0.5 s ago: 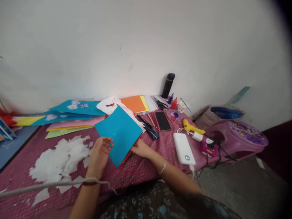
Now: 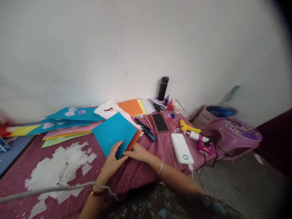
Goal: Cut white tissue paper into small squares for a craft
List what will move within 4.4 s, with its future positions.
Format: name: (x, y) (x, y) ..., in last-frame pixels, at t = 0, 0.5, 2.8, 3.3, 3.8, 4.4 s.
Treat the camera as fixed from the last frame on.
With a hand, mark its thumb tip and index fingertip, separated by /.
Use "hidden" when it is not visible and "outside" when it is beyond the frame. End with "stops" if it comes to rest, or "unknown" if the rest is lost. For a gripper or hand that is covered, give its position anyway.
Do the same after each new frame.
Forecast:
blue paper sheet: (115, 133) (89, 128) (114, 130) (113, 133) (118, 144) (122, 151)
orange paper sheet: (134, 139) (120, 131) (103, 116) (103, 116) (122, 114) (129, 112)
crumpled white tissue sheet: (109, 109) (109, 109) (90, 72) (93, 107) stops
left hand: (125, 154)/(122, 142) (95, 155)/(98, 156) (113, 166)/(114, 154) (110, 160)/(110, 149) (92, 155)/(91, 146) (95, 180)/(107, 167)
right hand: (123, 154)/(123, 150) (129, 142)/(128, 141) (102, 83)/(100, 80) (106, 100)/(105, 95) (143, 111)/(142, 110) (143, 129)/(142, 125)

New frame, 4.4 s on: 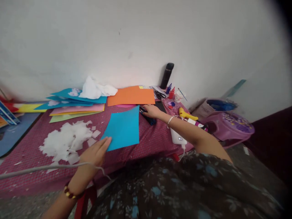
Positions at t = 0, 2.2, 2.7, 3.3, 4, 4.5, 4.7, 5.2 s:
orange paper sheet: (131, 96) (128, 96) (126, 96) stops
left hand: (100, 149)/(110, 141) (139, 132)/(141, 127) (138, 131)/(141, 127) stops
right hand: (143, 113)/(143, 109) (144, 96)/(145, 95) unknown

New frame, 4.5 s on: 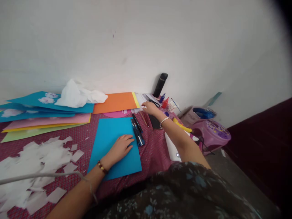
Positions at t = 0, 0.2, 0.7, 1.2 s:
right hand: (144, 108)/(142, 106) (149, 113)/(147, 112) (141, 118)/(140, 113) (144, 121)/(145, 115)

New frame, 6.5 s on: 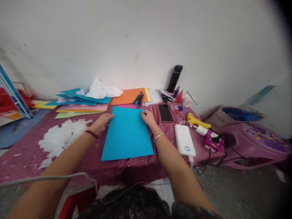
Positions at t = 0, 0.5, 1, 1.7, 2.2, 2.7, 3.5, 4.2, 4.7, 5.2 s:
tan wooden pencil: hidden hidden hidden (157, 105) (153, 105) (152, 102) (128, 118) (127, 117) (153, 104) (151, 105)
red pencil: hidden (151, 110) (151, 110) (153, 106) (151, 105) (147, 105) (119, 118) (120, 118) (149, 103) hidden
right hand: (143, 114)/(140, 114) (152, 114)/(151, 112) (152, 113)/(152, 111) (156, 112)/(155, 108) (154, 111)/(151, 109) (151, 111)/(148, 109) (130, 123)/(127, 126) (129, 124)/(127, 126) (154, 112)/(150, 111) (150, 112)/(145, 110)

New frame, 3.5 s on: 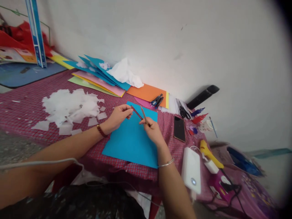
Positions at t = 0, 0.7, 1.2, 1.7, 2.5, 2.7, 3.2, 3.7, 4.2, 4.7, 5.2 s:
tan wooden pencil: (145, 117) (143, 115) (174, 113) (169, 113) (166, 116) (165, 117) (157, 117) (158, 113) (145, 161) (153, 128) (143, 106)
red pencil: (137, 113) (137, 114) (170, 111) hidden hidden hidden hidden (167, 120) stops
left hand: (133, 111)/(132, 113) (133, 109)/(131, 112) (134, 111)/(131, 112) (128, 107)/(127, 107) (129, 108)/(128, 108) (131, 114)/(131, 115) (131, 116)/(131, 118) (131, 117)/(133, 118) (131, 117)/(132, 117) (131, 118)/(132, 117) (131, 106)/(126, 115)
right hand: (145, 124)/(140, 124) (143, 124)/(139, 124) (170, 122)/(166, 118) (165, 119)/(160, 115) (163, 115)/(159, 113) (163, 123)/(160, 121) (156, 124)/(153, 125) (160, 119)/(156, 120) (147, 166)/(141, 163) (151, 137)/(146, 138) (141, 108)/(138, 109)

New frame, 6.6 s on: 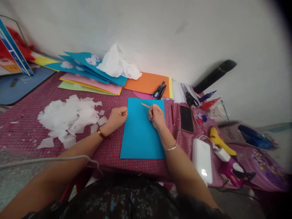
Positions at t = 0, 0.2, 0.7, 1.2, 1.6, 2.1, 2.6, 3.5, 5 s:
tan wooden pencil: (147, 106) (144, 111) (144, 110) (143, 109) (143, 109) (145, 108) (144, 110) (147, 104) (121, 105)
left hand: (127, 114)/(120, 117) (130, 118)/(124, 119) (136, 117)/(126, 121) (116, 95)/(116, 112) (131, 109)/(118, 114) (130, 108)/(120, 112) (131, 106)/(129, 108) (137, 116)/(133, 120) (131, 107)/(133, 114)
right hand: (154, 103)/(151, 111) (148, 105)/(149, 115) (144, 105)/(141, 111) (146, 104)/(142, 110) (146, 103)/(142, 109) (146, 103)/(143, 110) (142, 109)/(141, 108) (135, 111)/(136, 114) (131, 122)/(131, 123)

